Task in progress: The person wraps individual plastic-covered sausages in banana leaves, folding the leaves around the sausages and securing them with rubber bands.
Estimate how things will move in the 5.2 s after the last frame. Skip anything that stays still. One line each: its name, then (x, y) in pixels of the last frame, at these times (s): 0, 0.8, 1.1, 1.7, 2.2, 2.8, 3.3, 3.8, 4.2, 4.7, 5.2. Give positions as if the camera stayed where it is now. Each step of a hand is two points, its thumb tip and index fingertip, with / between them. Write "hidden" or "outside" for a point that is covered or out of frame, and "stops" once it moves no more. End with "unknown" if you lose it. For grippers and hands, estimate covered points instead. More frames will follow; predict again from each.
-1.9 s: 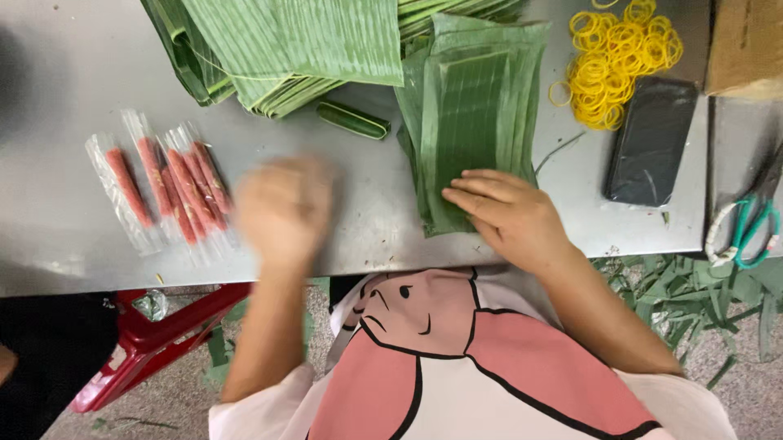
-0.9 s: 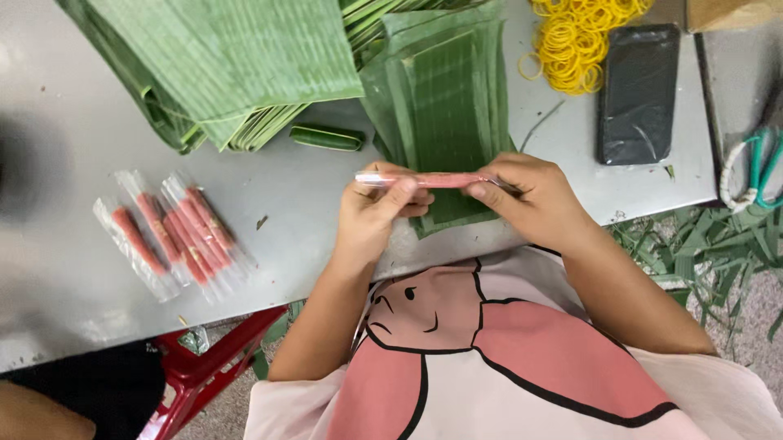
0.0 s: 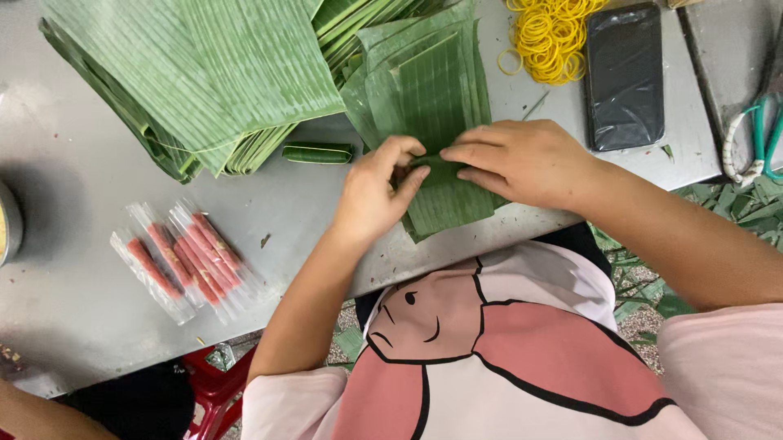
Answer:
dark green banana leaf strip: (433, 112) (435, 106) (435, 109) (440, 167) (440, 160) hidden hidden hidden hidden hidden hidden
banana leaf wrapper: (445, 196) (445, 196) (445, 196) (445, 196) (439, 122) (448, 117) (447, 116) (439, 117) (434, 186) (474, 207) (466, 239)
left hand: (430, 168)/(423, 151) (432, 145)/(422, 134) (432, 150)/(424, 133) (437, 239)/(445, 218) (435, 163)/(427, 149) (434, 166)/(430, 156) (431, 152)/(420, 131) (419, 140)/(411, 107) (426, 201)/(431, 164) (453, 266)/(436, 149) (453, 244)/(470, 182)
right hand: (465, 177)/(449, 154) (457, 154)/(450, 137) (456, 149)/(451, 129) (464, 207)/(452, 173) (463, 199)/(449, 172) (454, 169)/(442, 147) (453, 145)/(443, 116) (447, 130)/(433, 96) (460, 207)/(447, 135) (471, 253)/(462, 162) (453, 253)/(445, 224)

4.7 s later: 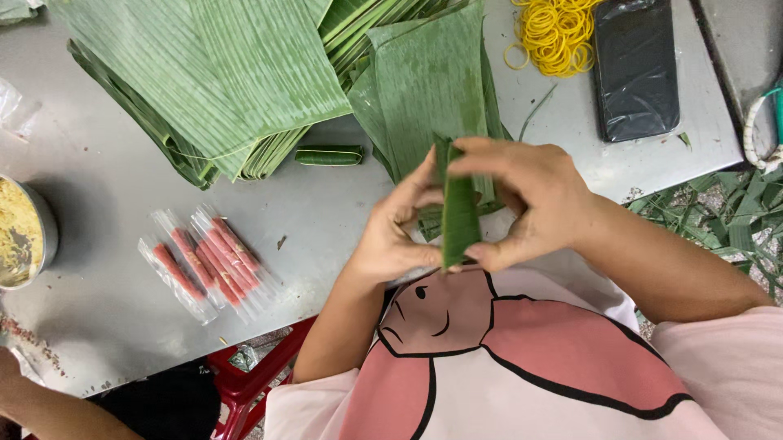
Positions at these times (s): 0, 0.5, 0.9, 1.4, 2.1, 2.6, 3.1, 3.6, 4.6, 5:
banana leaf wrapper: (459, 205) (451, 237) (468, 233) (486, 216) (463, 205) (457, 224) (430, 212) (382, 178) (394, 207) (376, 245)
yellow rubber band: hidden hidden hidden hidden hidden hidden (459, 182) (394, 198) (399, 215) (377, 241)
left hand: (453, 265)/(433, 150) (451, 243)/(471, 181) (449, 232)/(482, 194) (477, 245)/(468, 174) (479, 239)/(448, 161) (466, 265)/(443, 183) (435, 270)/(429, 154) (422, 220)/(370, 134) (452, 233)/(364, 165) (415, 293)/(379, 192)
right hand: (470, 251)/(457, 161) (450, 252)/(441, 223) (448, 251)/(437, 220) (488, 186)/(471, 176) (528, 64)/(530, 60) (572, 66)/(573, 60) (472, 184)/(475, 176) (441, 245)/(446, 243) (441, 239)/(416, 219) (410, 193)/(407, 205)

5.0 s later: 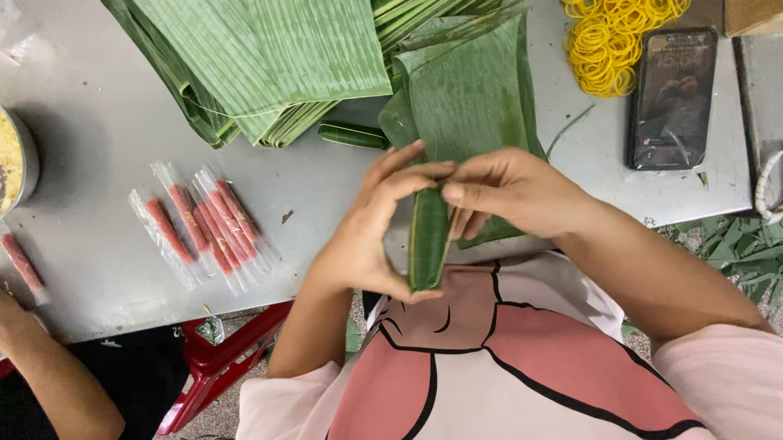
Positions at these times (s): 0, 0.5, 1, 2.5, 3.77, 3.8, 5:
banana leaf wrapper: (428, 238) (327, 147) stops
yellow rubber band: (414, 235) (327, 149) hidden (330, 148) stops
banana leaf strip: (336, 34) (314, 43) (395, 123) (463, 239) (480, 135) (477, 138) (469, 131)
plastic-covered pink sausage: (168, 232) (168, 232) (168, 232) (168, 232) (168, 232) (168, 232) (409, 206)
left hand: (439, 293)/(429, 185) (363, 177)/(293, 132) (370, 145)/(377, 134) (486, 178)/(498, 169) (249, 291)/(236, 298) (227, 278)/(217, 286) (412, 215)/(418, 199)
right hand: (451, 191)/(440, 203) (365, 67)/(383, 79) (422, 139)/(416, 142) (511, 214)/(487, 185) (505, 194)/(478, 164) (494, 205)/(463, 174) (460, 201)/(439, 168)

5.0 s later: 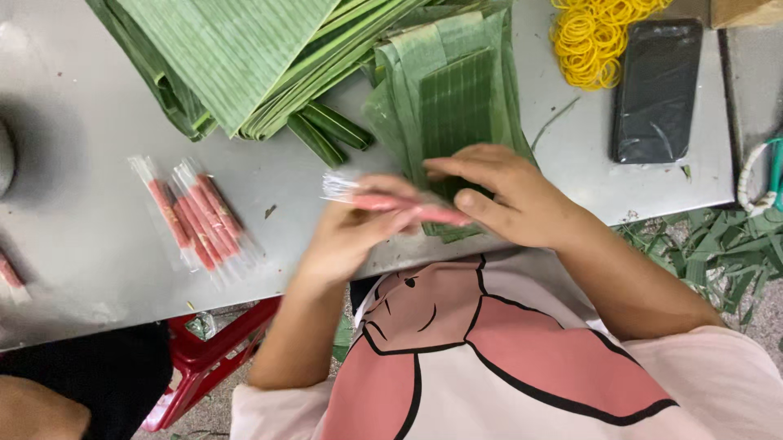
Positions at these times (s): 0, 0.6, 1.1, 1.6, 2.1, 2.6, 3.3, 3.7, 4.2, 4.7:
banana leaf strip: (459, 128) (459, 128) (468, 137) (464, 130) (458, 107) (449, 88) (456, 161) (462, 154) hidden hidden
plastic-covered pink sausage: (401, 207) (464, 189) (471, 187) hidden hidden hidden hidden hidden hidden hidden
banana leaf wrapper: (410, 110) (410, 110) (410, 110) (410, 110) (410, 110) (410, 110) (410, 110) (457, 114) (459, 128) (464, 130)
left hand: (405, 216)/(411, 200) (428, 191)/(423, 189) (461, 216)/(463, 194) (459, 195)/(449, 174) (450, 151)/(444, 136) (446, 108)/(440, 93) (452, 220)/(462, 200) (455, 157)/(449, 152) (459, 168)/(451, 146) (455, 153)/(455, 131)
right hand: (453, 203)/(432, 169) (500, 188)/(514, 199) (496, 214)/(488, 186) (481, 194)/(480, 170) (475, 158)/(467, 131) (473, 119)/(461, 99) (482, 204)/(472, 165) (479, 176)/(479, 149) (474, 168)/(469, 145) (476, 150)/(477, 124)

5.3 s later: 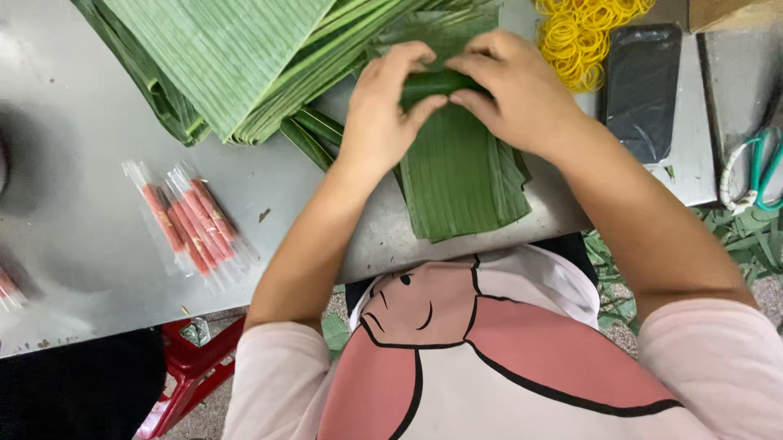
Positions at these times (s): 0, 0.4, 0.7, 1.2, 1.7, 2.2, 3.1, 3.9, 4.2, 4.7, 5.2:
banana leaf wrapper: (437, 86) (438, 165) (439, 168) (450, 187) (469, 220) (472, 224) (485, 218) (405, 176) (387, 193) (400, 171) (345, 171)
yellow rubber band: hidden hidden hidden hidden hidden hidden hidden (483, 25) (468, 172) (424, 183) (417, 194)
left hand: (441, 99)/(426, 52) (468, 196)/(460, 154) (460, 185)/(438, 154) (460, 250)/(425, 141) (452, 236)/(492, 185) (459, 234)/(489, 195) (489, 264)/(465, 175) (448, 238)/(398, 129) (433, 267)/(432, 139) (436, 228)/(411, 115) (414, 208)/(332, 124)
right hand: (455, 101)/(448, 63) (463, 158)/(443, 108) (462, 229)/(436, 183) (468, 248)/(453, 164) (460, 230)/(458, 206) (452, 258)/(442, 214) (490, 198)/(473, 182) (497, 64)/(500, 57) (484, 139)/(482, 148) (453, 233)/(458, 226) (534, 217)/(474, 215)

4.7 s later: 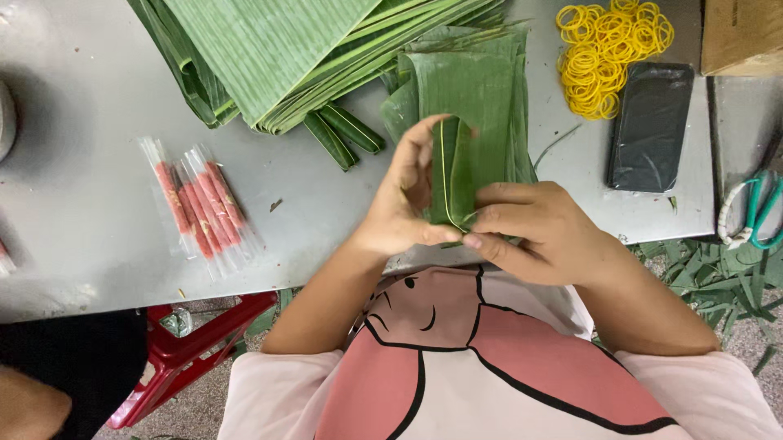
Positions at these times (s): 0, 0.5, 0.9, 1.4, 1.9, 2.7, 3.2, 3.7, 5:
banana leaf wrapper: (451, 175) (406, 170) (447, 191) (416, 244) (311, 161) hidden hidden hidden (297, 164)
yellow rubber band: (447, 189) (443, 200) (440, 197) (404, 241) (310, 162) hidden hidden hidden (296, 166)
large pale banana leaf: (263, 43) (263, 43) (263, 43) (263, 43) (254, 51) (331, 92) (328, 90) (333, 107) (56, 220)
left hand: (456, 235)/(439, 120) (439, 214)/(363, 119) (480, 238)/(416, 132) (423, 306)/(424, 183) (343, 193)/(280, 145) (265, 134)/(286, 120) (214, 142)/(235, 118) (301, 141)/(312, 126) (128, 239)/(114, 194)
right hand: (471, 242)/(477, 236) (560, 234)/(500, 226) (483, 233)/(448, 200) (444, 199)/(426, 206) (300, 66)/(308, 83) (401, 154)/(402, 171) (418, 216)/(415, 223) (436, 150)/(425, 157) unknown

